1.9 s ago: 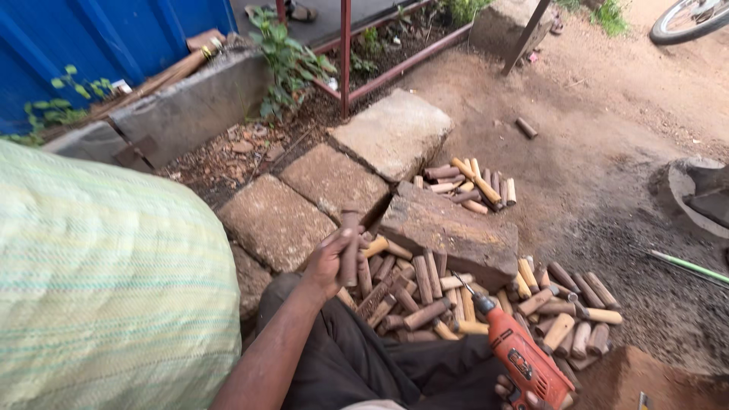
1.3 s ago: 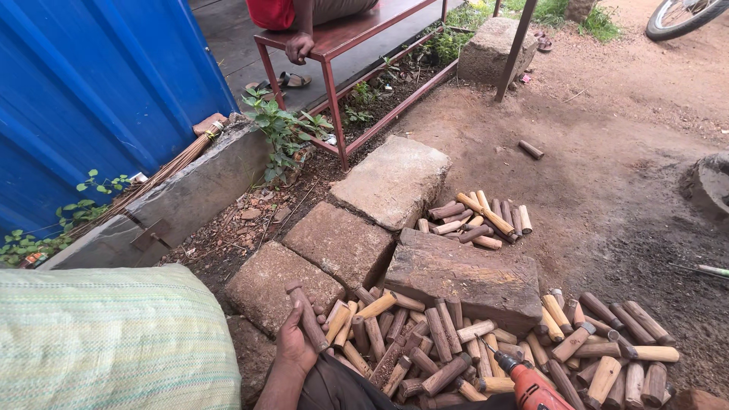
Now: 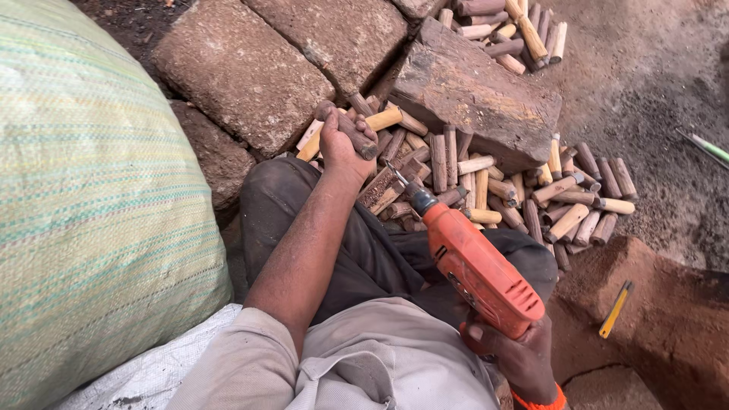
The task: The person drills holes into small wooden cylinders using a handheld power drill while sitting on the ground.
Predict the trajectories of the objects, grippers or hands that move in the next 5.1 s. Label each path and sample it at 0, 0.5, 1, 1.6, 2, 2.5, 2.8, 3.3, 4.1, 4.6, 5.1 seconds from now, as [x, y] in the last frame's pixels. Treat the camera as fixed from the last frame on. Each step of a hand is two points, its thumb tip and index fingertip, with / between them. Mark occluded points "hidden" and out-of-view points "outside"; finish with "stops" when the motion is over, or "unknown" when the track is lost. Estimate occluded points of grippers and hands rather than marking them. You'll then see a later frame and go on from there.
orange power drill: [478, 268] [467, 261] [462, 258] [435, 260] [449, 258] [482, 274] [401, 278] [448, 333] [450, 344] [446, 337] [443, 329]
dark brown wooden cylinder: [347, 130] [351, 131] [348, 134] [343, 134] [353, 144] [439, 193] hidden hidden hidden hidden hidden
yellow hacksaw blade: [615, 310] [615, 310] [615, 310] [615, 310] [615, 310] [615, 310] [615, 310] [588, 313] [590, 268] [662, 252] [611, 270]
left hand: [331, 112]/[348, 115] [332, 110]/[352, 116] [330, 114]/[352, 117] [327, 113]/[345, 118] [350, 123]/[350, 125] [429, 209]/[447, 202] [409, 227]/[427, 229] [475, 268]/[489, 277] [500, 301]/[492, 249] [497, 290]/[480, 270] [499, 287]/[482, 287]
right hand: [474, 328]/[479, 288] [464, 318]/[468, 280] [455, 315]/[466, 275] [434, 315]/[457, 253] [451, 312]/[463, 261] [451, 332]/[509, 282] [565, 329]/[581, 309] [584, 339]/[608, 329] [651, 284]/[650, 285] [666, 284]/[669, 287] [592, 298]/[603, 286]

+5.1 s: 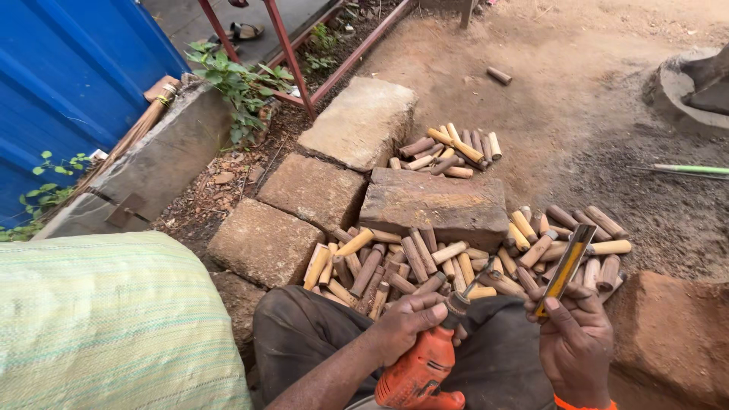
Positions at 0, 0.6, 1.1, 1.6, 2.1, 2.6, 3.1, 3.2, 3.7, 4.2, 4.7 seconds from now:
orange power drill: [419, 367] [417, 372] [410, 368] [412, 364] [410, 364] [402, 348] [402, 350] [401, 351] [423, 331] [437, 327] [419, 349]
yellow hacksaw blade: [565, 270] [556, 297] [470, 296] [555, 258] [655, 282] outside hidden hidden hidden outside outside
left hand: [444, 309]/[451, 321] [440, 304]/[446, 292] [424, 301]/[441, 286] [428, 301]/[447, 303] [435, 309]/[430, 305] [404, 289]/[415, 295] [421, 292]/[426, 290] [419, 288]/[424, 291] [394, 258]/[404, 268] [411, 264]/[431, 270] [410, 298]/[425, 300]
right hand: [556, 301]/[561, 286] [551, 325]/[555, 313] [510, 297]/[510, 300] [561, 270]/[565, 270] [519, 299]/[520, 297] outside [673, 333]/[718, 330] [588, 337]/[625, 317] [458, 382]/[454, 325] [453, 374]/[464, 324] [473, 403]/[473, 346]

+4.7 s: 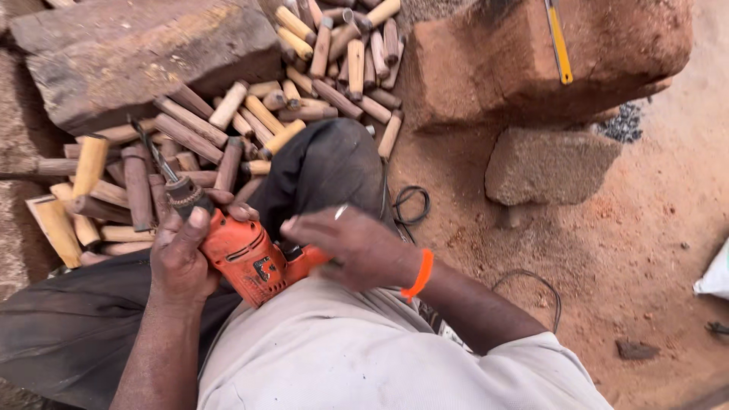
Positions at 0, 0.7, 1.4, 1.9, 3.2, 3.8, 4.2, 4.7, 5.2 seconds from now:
orange power drill: [241, 255] [229, 254] [247, 246] [368, 205] [387, 124] [304, 189] [294, 175] [290, 172] [302, 175]
dark brown wooden cylinder: hidden hidden hidden hidden [87, 154] [106, 148] [114, 143] [116, 143] [119, 146]
left hand: [192, 209]/[221, 196] [147, 205]/[174, 188] [149, 198]/[198, 193] [324, 173]/[332, 164] [66, 146]/[91, 124] [56, 148]/[92, 134] [67, 144]/[95, 129] [73, 143]/[100, 128] [77, 148]/[100, 135]
right hand: [323, 264]/[295, 217] [426, 216]/[418, 202] [384, 258]/[404, 185] [379, 254]/[380, 219] [388, 195]/[384, 143] [340, 248]/[327, 215] [325, 230]/[311, 191] [320, 226]/[308, 186] [325, 221]/[320, 196]

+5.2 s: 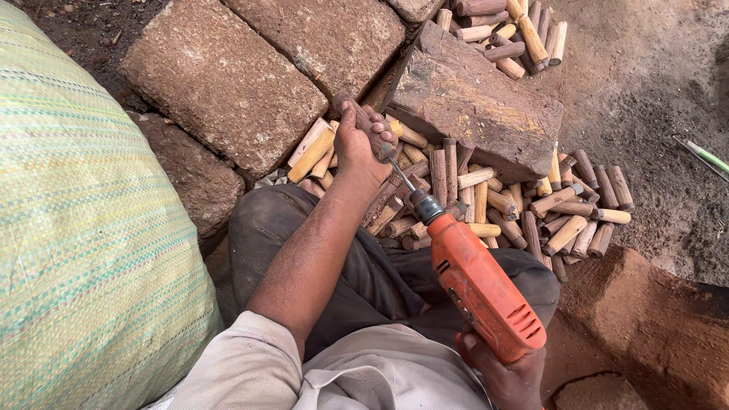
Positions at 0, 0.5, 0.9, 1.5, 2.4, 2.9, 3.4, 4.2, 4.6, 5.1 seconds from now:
orange power drill: [481, 285] [468, 289] [456, 298] [459, 311] [455, 309] [453, 307] [450, 303] [467, 276] [452, 279] [442, 276]
left hand: [342, 103]/[366, 111] [348, 99]/[367, 108] [362, 96]/[370, 106] [372, 104]/[373, 114] [378, 109]/[379, 118] [378, 109]/[380, 117] [378, 111]/[380, 117] [367, 98]/[371, 105] [366, 99]/[376, 110] [377, 101]/[378, 112]
right hand: [472, 336]/[479, 312] [453, 344]/[468, 306] [443, 350]/[477, 298] [496, 300]/[461, 310] [490, 298]/[457, 301] [488, 297]/[458, 298] [488, 297]/[460, 293] [457, 326]/[469, 301] [471, 315]/[474, 282] [484, 289]/[467, 270]

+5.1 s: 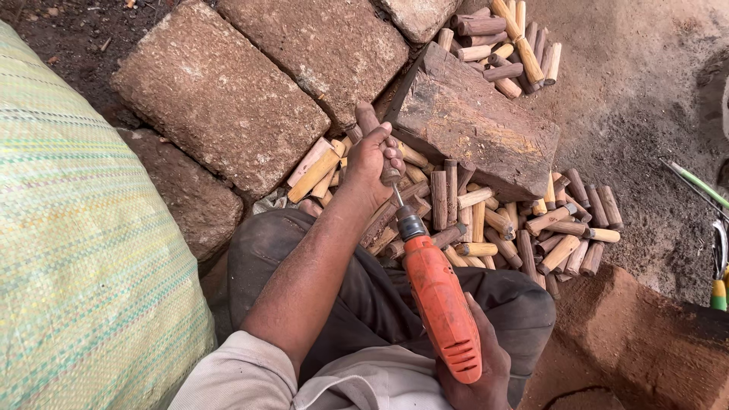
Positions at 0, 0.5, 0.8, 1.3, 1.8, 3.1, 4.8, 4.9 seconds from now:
orange power drill: [441, 303] [463, 300] [443, 304] [439, 300] [461, 287] [453, 313] [463, 294] [461, 290]
dark brown wooden cylinder: [377, 142] [375, 144] [374, 141] [373, 138] [368, 139] [370, 134] stops
left hand: [387, 125]/[386, 136] [369, 120]/[379, 126] [370, 115]/[380, 125] [374, 116]/[380, 128] [374, 117]/[378, 123] [386, 122]/[380, 128] [380, 111]/[379, 120] [378, 111]/[376, 119]
right hand: [483, 319]/[466, 297] [444, 356]/[454, 330] [436, 353]/[453, 322] [471, 328]/[462, 297] [442, 342]/[446, 319] [480, 310]/[457, 306] [485, 361]/[477, 363] [476, 314]/[471, 308]

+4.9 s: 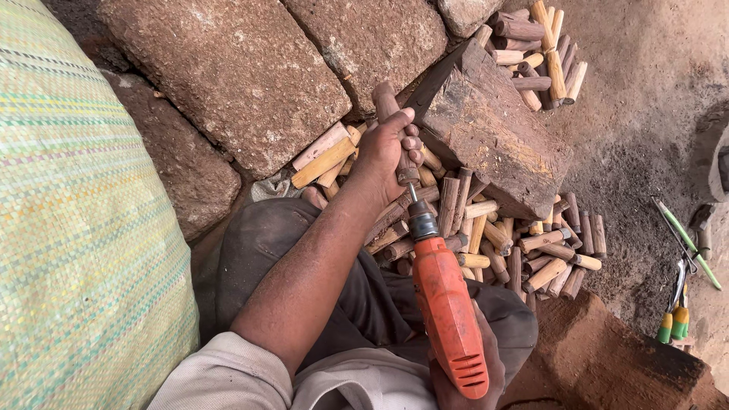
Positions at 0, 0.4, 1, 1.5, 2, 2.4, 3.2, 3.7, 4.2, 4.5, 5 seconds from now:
orange power drill: [448, 313] [451, 306] [471, 299] [466, 307] [457, 306] [462, 301] [462, 284] [472, 298] [477, 305] [465, 296] [467, 291]
left hand: [410, 113]/[404, 121] [409, 115]/[402, 120] [406, 114]/[407, 117] [394, 96]/[397, 112] [401, 101]/[403, 113] [409, 107]/[403, 118] [408, 102]/[402, 113] [403, 100]/[397, 109] [397, 97]/[399, 105] [412, 102]/[406, 110] [410, 104]/[406, 109]
right hand: [458, 341]/[455, 334] [443, 338]/[460, 317] [447, 349]/[456, 327] [441, 362]/[456, 332] [440, 358]/[467, 326] [450, 353]/[478, 324] [445, 334]/[465, 308] [448, 355]/[462, 326] [452, 357]/[467, 330] [450, 347]/[474, 326] [445, 340]/[463, 314]

